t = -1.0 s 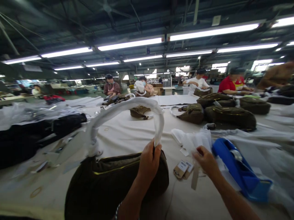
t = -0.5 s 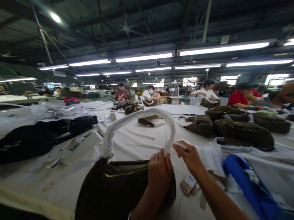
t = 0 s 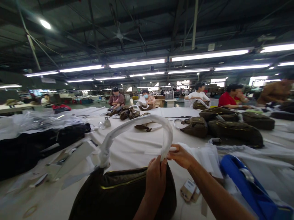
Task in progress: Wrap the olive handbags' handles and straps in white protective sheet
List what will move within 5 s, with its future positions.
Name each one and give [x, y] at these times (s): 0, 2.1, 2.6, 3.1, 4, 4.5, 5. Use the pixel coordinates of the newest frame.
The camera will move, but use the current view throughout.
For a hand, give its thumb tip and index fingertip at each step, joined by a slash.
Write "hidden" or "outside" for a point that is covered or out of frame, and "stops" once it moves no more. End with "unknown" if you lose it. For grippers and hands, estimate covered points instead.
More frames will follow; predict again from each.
olive handbag with white-wrapped handle: [122, 194] [152, 130] [155, 130] [131, 185] [145, 169] [164, 128] [163, 129]
small white protective sheet: [170, 152] [165, 153] [165, 153] [165, 162] [167, 158] [172, 154] [172, 157]
right hand: [168, 156]/[165, 151] [161, 159]/[169, 162] [160, 158]/[167, 162] [168, 157]/[173, 165] [171, 156]/[177, 166] [172, 157]/[183, 167] [168, 162]/[174, 167]

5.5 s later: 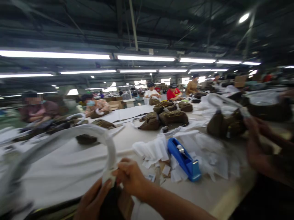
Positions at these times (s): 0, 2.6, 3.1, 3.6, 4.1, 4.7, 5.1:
olive handbag with white-wrapped handle: [69, 211] outside outside outside outside outside outside
small white protective sheet: [108, 177] [115, 169] [110, 170] [112, 169] [113, 169] [104, 176] [89, 186]
left hand: [114, 181]/[117, 181] [116, 175]/[116, 180] [112, 174]/[115, 175] [112, 176]/[116, 171] [112, 177]/[118, 169] [104, 181]/[109, 169] [87, 190]/[98, 180]

